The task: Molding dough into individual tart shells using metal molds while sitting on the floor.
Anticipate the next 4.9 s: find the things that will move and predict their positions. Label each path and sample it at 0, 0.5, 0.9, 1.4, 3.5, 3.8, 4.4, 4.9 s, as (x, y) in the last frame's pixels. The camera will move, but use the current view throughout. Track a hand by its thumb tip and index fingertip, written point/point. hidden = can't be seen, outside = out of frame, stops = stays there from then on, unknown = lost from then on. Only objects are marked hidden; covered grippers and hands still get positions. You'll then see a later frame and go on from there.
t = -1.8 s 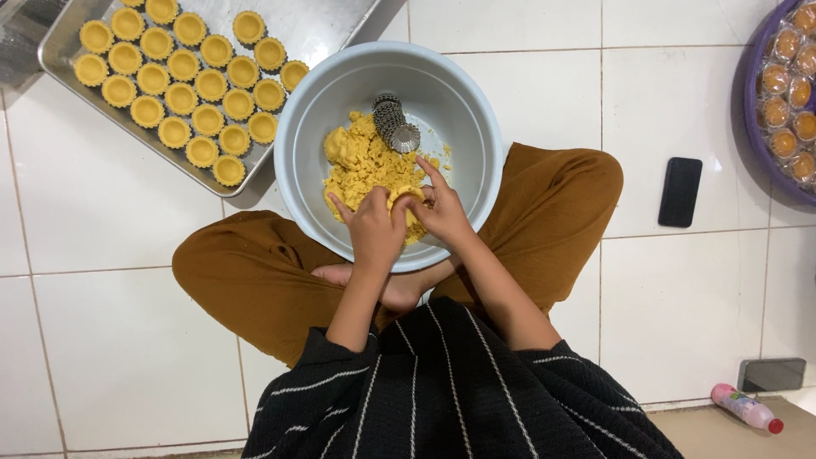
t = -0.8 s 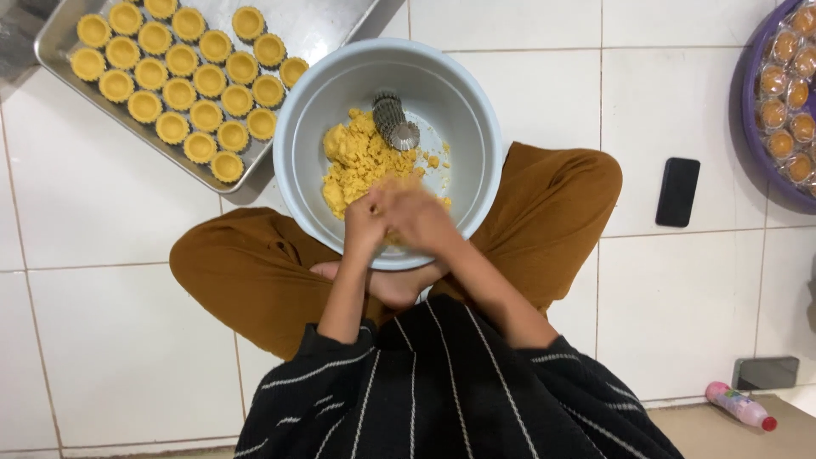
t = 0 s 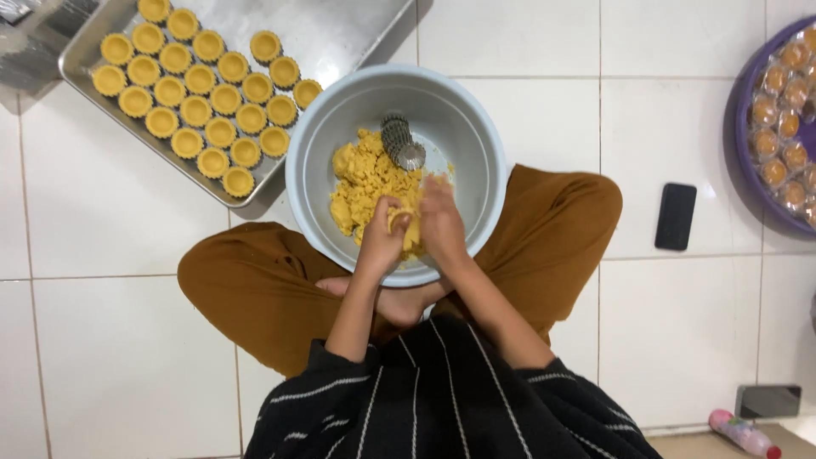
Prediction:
fluted metal tart mold lined with dough: (400, 221) (401, 221) hidden hidden (392, 218) (395, 210) (400, 193) (413, 207)
left hand: (409, 218)/(406, 205) (402, 219)/(406, 208) (404, 217)/(404, 208) (402, 217)/(400, 209) (378, 187)/(390, 183) (387, 185)/(405, 181) (397, 169)/(405, 170) (396, 179)/(410, 174)
right hand: (424, 202)/(424, 180) (419, 204)/(432, 183) (376, 263)/(360, 232) (378, 259)/(362, 224) (393, 198)/(373, 192) (387, 202)/(370, 177) (446, 168)/(416, 158) (478, 181)/(424, 159)

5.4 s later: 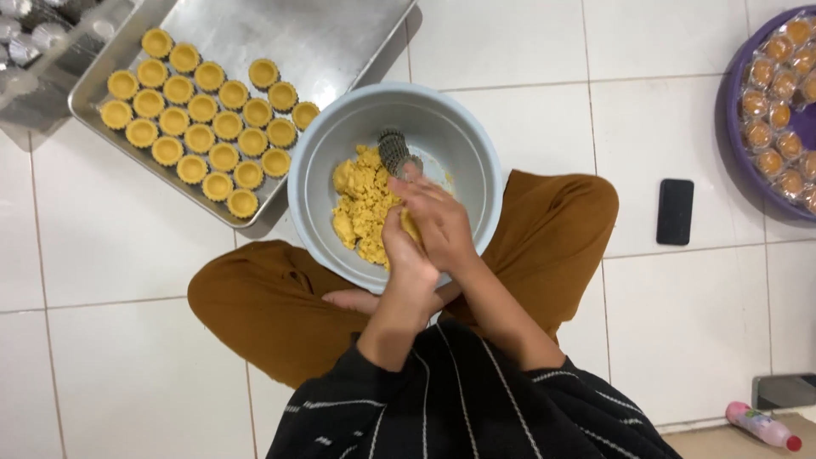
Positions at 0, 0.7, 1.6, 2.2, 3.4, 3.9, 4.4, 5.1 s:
fluted metal tart mold lined with dough: (411, 223) (405, 236) (416, 222) (411, 228) (392, 236) (390, 236) (385, 234) (381, 234)
left hand: (401, 205)/(413, 199) (373, 216)/(388, 217) (385, 191)/(423, 197) (392, 205)/(410, 202) (360, 207)/(383, 216) (357, 206)/(381, 216) (354, 205)/(375, 216) (355, 210)/(373, 216)
right hand: (430, 188)/(412, 170) (424, 209)/(390, 188) (430, 214)/(394, 185) (406, 195)/(386, 182) (396, 222)/(391, 205) (388, 232)/(388, 206) (389, 228)/(383, 205) (384, 228)/(380, 200)

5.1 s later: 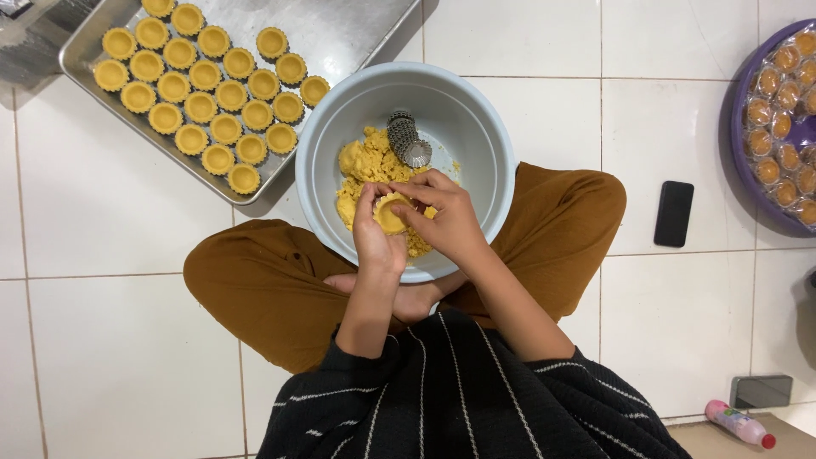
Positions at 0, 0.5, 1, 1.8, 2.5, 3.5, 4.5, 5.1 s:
fluted metal tart mold lined with dough: (393, 213) (411, 224) (351, 187) (338, 112) (327, 48) stops
fluted metal tart mold: (417, 153) (417, 153) (417, 153) (417, 153) (417, 164) (382, 155) (391, 179) (402, 193)
lump of yellow dough: hidden hidden hidden hidden (436, 256) (459, 238) (450, 204) (427, 205)
left hand: (364, 187)/(382, 194) (393, 189)/(411, 187) (317, 147)/(352, 169) (364, 64)/(362, 53) (431, 165)/(432, 169) (386, 164)/(384, 169) (392, 172)/(400, 166) (401, 188)/(413, 190)
right hand: (396, 207)/(394, 177) (426, 173)/(371, 172) (435, 167)/(423, 153) (427, 291)/(433, 262) (429, 264)/(439, 268) (459, 252)/(458, 240) (439, 201)/(437, 189) (401, 205)/(396, 197)

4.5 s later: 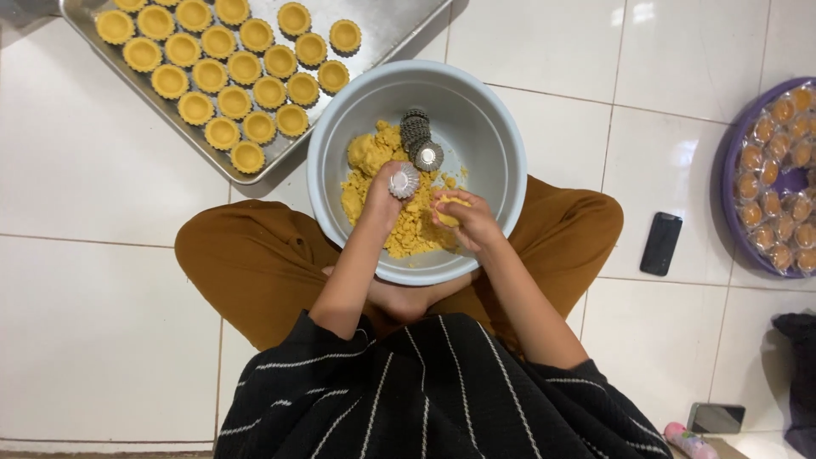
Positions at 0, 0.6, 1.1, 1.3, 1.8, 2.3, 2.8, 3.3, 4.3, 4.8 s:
fluted metal tart mold: (403, 182) (416, 199) (427, 214) (445, 218) (457, 217) stops
lump of yellow dough: (449, 210) (426, 209) (406, 208) (417, 209) (429, 206) (427, 208) (432, 210) (433, 213) (435, 211) (427, 216)
left hand: (395, 171)/(403, 166) (403, 189)/(415, 192) (360, 178)/(406, 199) (381, 183)/(422, 195) (432, 206)/(418, 201) (432, 208)/(414, 204) (435, 212)/(415, 209) (436, 213)/(415, 208) (433, 216)/(416, 212) (429, 217)/(412, 210)
right hand: (439, 206)/(438, 194) (402, 207)/(397, 197) (423, 219)/(429, 207) (416, 220)/(426, 202) (428, 207)/(428, 200) (429, 211)/(427, 204) (431, 211)/(429, 204) (430, 210)/(432, 202) (430, 216)/(429, 202) (428, 221)/(440, 184)

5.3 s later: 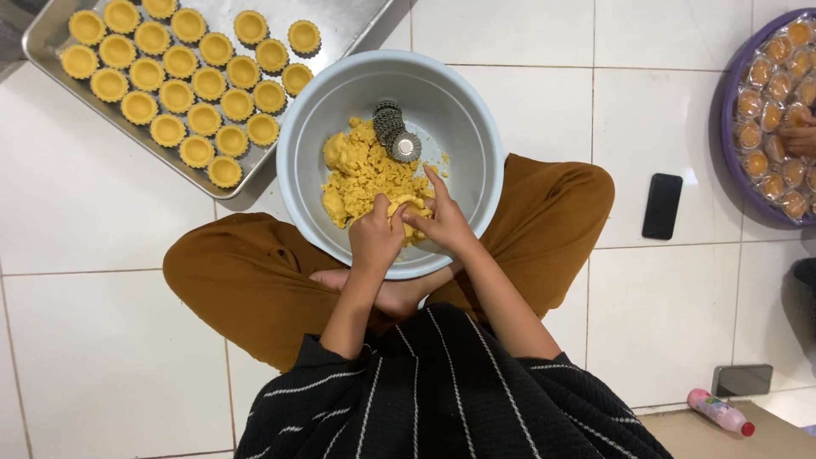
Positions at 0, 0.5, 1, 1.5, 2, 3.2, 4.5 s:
fluted metal tart mold: (405, 212) (403, 212) (402, 226) (401, 218) (387, 219) (404, 209) (402, 213)
lump of yellow dough: (405, 208) (403, 209) (402, 223) (401, 215) (387, 219) (404, 209) (402, 213)
left hand: (406, 212)/(391, 210) (406, 211)/(392, 208) (407, 215)/(390, 215) (409, 213)/(391, 212) (397, 209)/(396, 199) (408, 200)/(412, 195) (405, 208)/(402, 191)
right hand: (408, 213)/(421, 174) (408, 217)/(422, 171) (406, 215)/(414, 176) (408, 215)/(417, 172) (399, 209)/(397, 181) (418, 199)/(406, 175) (422, 205)/(409, 185)

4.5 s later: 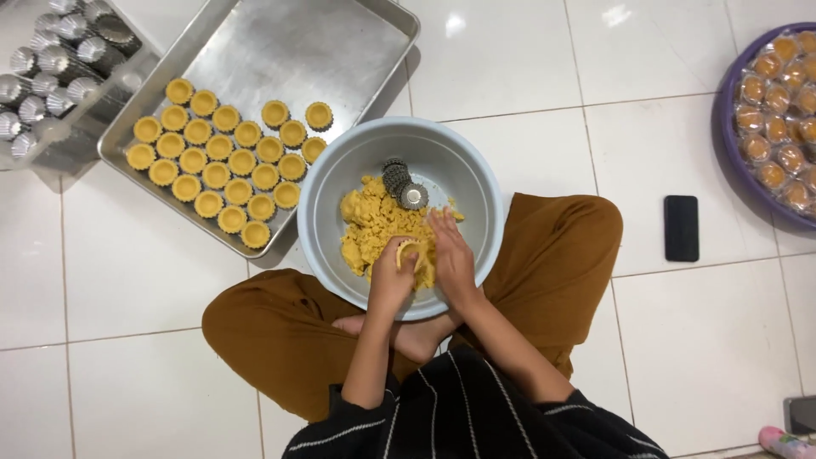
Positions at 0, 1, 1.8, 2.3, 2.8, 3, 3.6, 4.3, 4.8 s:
fluted metal tart mold: (411, 255) (409, 255) (414, 247) (418, 241) (412, 232) (410, 237) (395, 246) (415, 226) (406, 228)
lump of yellow dough: (411, 255) (409, 255) (414, 247) (418, 241) (412, 232) (410, 237) (395, 246) (415, 226) (406, 228)
left hand: (413, 250)/(409, 235) (415, 244)/(413, 235) (408, 225)/(429, 237) (401, 213)/(422, 210) (398, 211)/(408, 215) (395, 217)/(401, 222) (389, 222)/(385, 228) (412, 226)/(405, 209) (399, 226)/(393, 211)
right hand: (430, 246)/(417, 228) (426, 239)/(421, 225) (416, 235)/(397, 211) (440, 218)/(401, 208) (442, 208)/(424, 196) (405, 238)/(412, 211) (402, 237)/(398, 225) (423, 221)/(425, 210) (418, 226)/(419, 207)

